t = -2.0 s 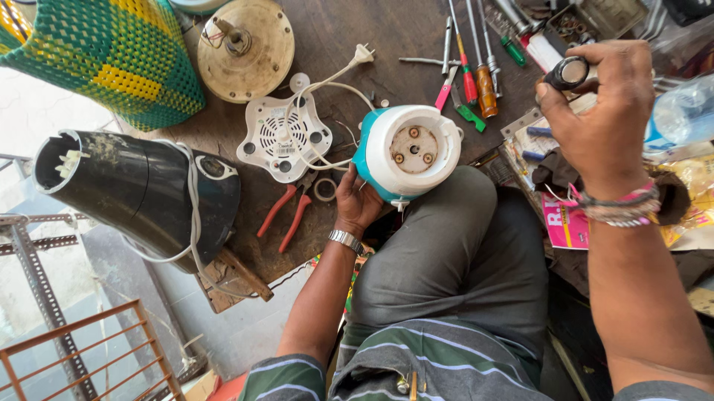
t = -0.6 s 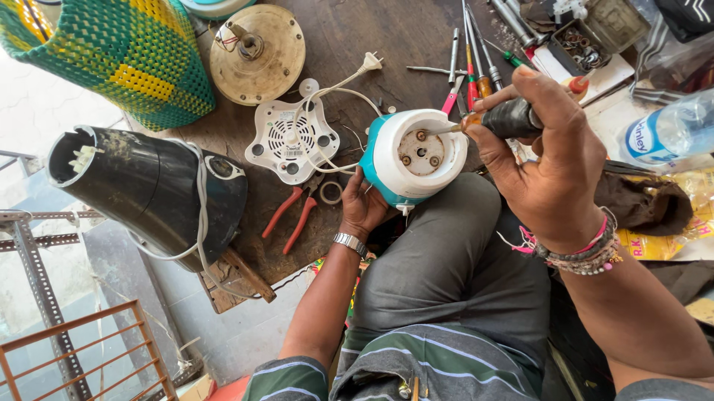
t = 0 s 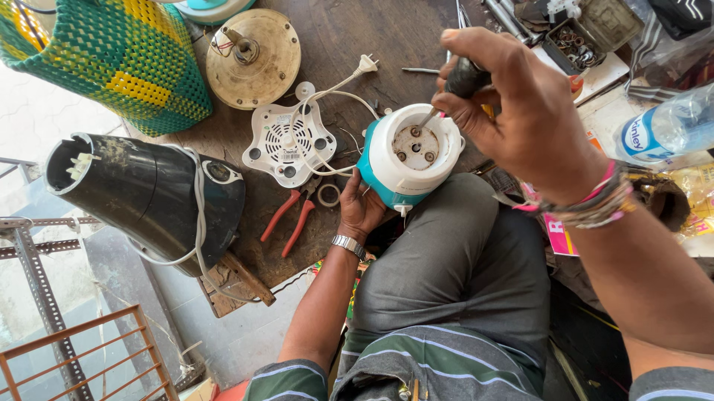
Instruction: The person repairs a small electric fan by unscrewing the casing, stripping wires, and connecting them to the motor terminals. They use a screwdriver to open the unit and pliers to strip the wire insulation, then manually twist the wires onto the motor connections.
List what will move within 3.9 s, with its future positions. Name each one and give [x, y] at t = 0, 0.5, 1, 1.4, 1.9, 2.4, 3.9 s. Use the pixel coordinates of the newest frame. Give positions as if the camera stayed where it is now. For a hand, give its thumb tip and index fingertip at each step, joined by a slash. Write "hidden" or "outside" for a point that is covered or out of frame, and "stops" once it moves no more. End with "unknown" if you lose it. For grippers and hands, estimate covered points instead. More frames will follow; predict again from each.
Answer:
black-handled screwdriver: [452, 91] [436, 79] [440, 75] [449, 68] [449, 71] [456, 65] [446, 68]
right hand: [439, 106]/[455, 36] [417, 95]/[423, 22] [426, 87]/[427, 10] [437, 75]/[450, 12] [440, 84]/[434, 31] [442, 64]/[449, 5] [437, 84]/[440, 15]

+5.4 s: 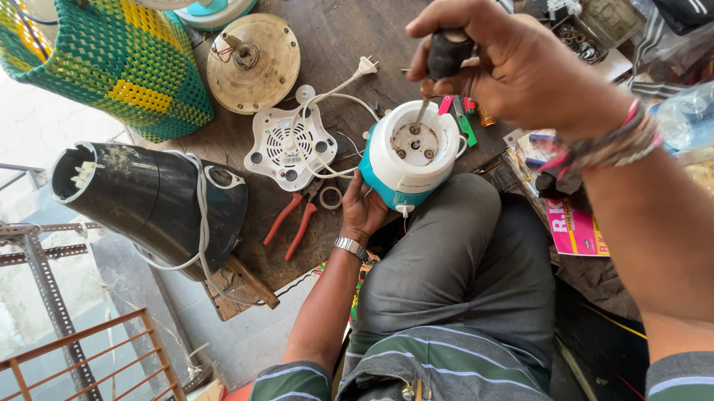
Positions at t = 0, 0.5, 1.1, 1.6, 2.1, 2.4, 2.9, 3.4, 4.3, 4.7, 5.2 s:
black-handled screwdriver: [440, 71] [435, 72] [428, 82] [441, 80] [441, 81] [439, 70] [428, 82] [439, 71] [433, 89] [500, 156] [477, 165]
right hand: [439, 83]/[423, 34] [435, 76]/[415, 30] [439, 91]/[427, 80] [434, 97]/[426, 49] [434, 94]/[433, 34] [440, 74]/[423, 28] [429, 96]/[413, 55] [473, 45]/[446, 60] [453, 13]/[450, 35] [589, 116]/[558, 125] [556, 141]/[517, 137]

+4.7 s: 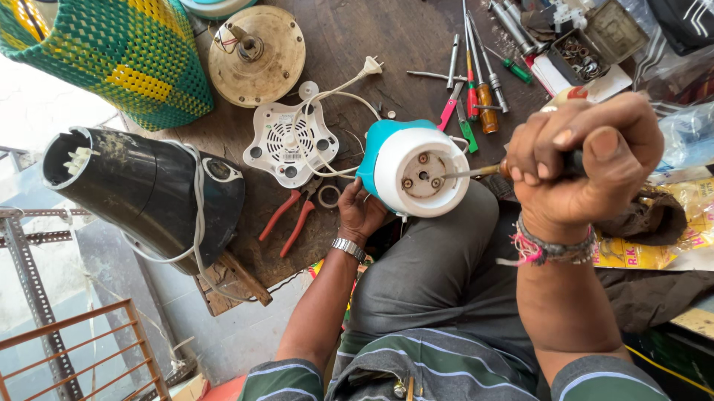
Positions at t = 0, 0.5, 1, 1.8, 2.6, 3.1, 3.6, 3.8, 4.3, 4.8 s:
black-handled screwdriver: [515, 168] [491, 176] [468, 122] [484, 171] [462, 173] [432, 98] [425, 101] [449, 84] [541, 170] [514, 123]
teal and white motor housing: [413, 168] [413, 167] [409, 159] [412, 166] [398, 167] [406, 167] [399, 167] [399, 161] [406, 160] [406, 157]
right hand: [610, 135]/[575, 141] [576, 157]/[534, 150] [528, 72]/[481, 100] [595, 150]/[524, 150] [484, 208]/[462, 207] [435, 80]/[412, 115] [427, 56]/[410, 91] [453, 31]/[439, 71] [568, 161]/[578, 151] [512, 159]/[517, 133]

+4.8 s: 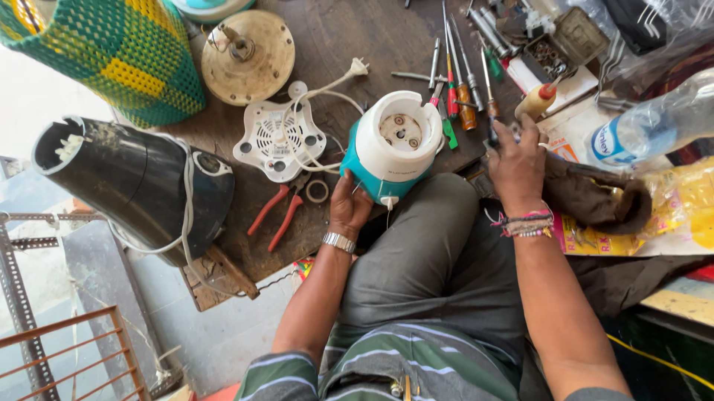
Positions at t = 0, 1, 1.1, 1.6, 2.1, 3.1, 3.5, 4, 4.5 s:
black-handled screwdriver: [492, 109] [487, 91] stops
teal and white motor housing: [393, 146] [389, 128] [394, 134] [406, 122] stops
left hand: [346, 171]/[359, 159] [386, 194]/[378, 187] [391, 194]/[383, 190] [403, 197]/[389, 184] [350, 202]/[342, 205] [272, 143]/[272, 141] [360, 123]/[354, 115] [363, 126]/[360, 126] [361, 117]/[353, 122]
right hand: [493, 146]/[496, 121] [419, 135]/[417, 126] [420, 137]/[420, 125] [445, 161]/[448, 144] [400, 231]/[400, 225] stops

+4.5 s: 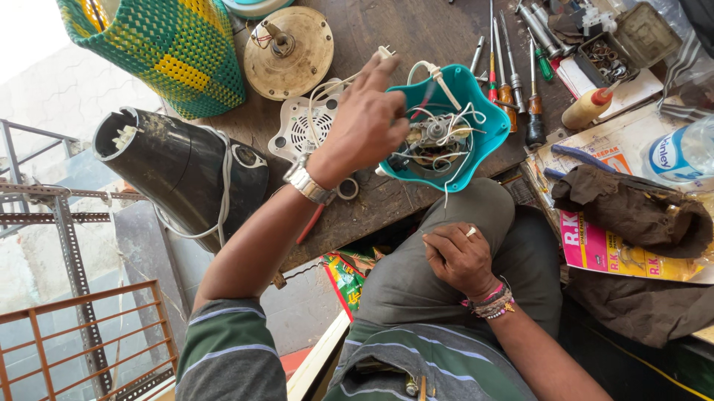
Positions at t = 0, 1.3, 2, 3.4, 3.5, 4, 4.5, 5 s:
long white motor wire: hidden [354, 212] [449, 240] [432, 231] [440, 233] stops
bunch of white motor wires: [470, 116] [470, 116] [470, 116] [470, 116] [470, 116] [512, 124] [525, 110] [494, 115]
left hand: [398, 122]/[390, 128] [374, 219]/[353, 190] [452, 323]/[475, 307] [428, 253]/[432, 238] [425, 251]/[430, 238] [405, 223]/[403, 211] [425, 119]/[416, 92] [486, 125]/[488, 94]
right hand: [430, 241]/[427, 236] [443, 227]/[462, 198] [532, 219]/[579, 185] [518, 227]/[523, 214] [490, 227]/[503, 206] [547, 135]/[549, 135] [565, 116]/[567, 105] [497, 125]/[499, 116]

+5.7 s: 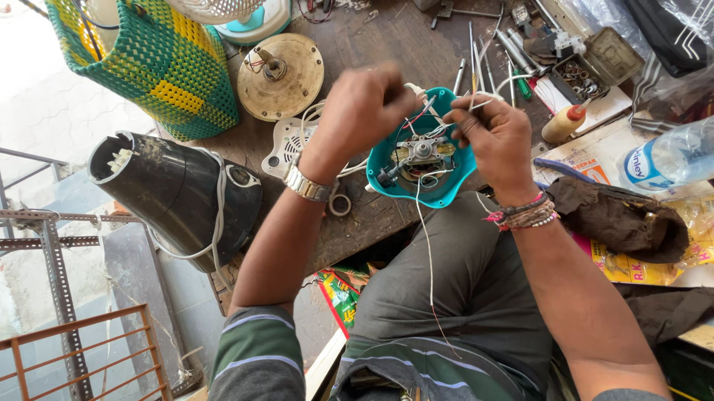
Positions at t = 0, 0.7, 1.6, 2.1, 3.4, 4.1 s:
white power cord with plug: [316, 108] [330, 98] [336, 96] [340, 96] [353, 99] [361, 84]
bunch of white motor wires: [474, 102] [442, 114] [475, 93] [480, 97] [483, 93] [483, 90]
left hand: [424, 108]/[402, 100] [379, 132]/[374, 130] [401, 128]/[398, 120] [415, 104]/[420, 97] outside [341, 84]/[346, 79]
right hand: [453, 113]/[450, 105] [429, 130]/[432, 113] [457, 103]/[461, 101] [457, 112]/[460, 108] [464, 104]/[463, 99] [471, 97]/[475, 88]

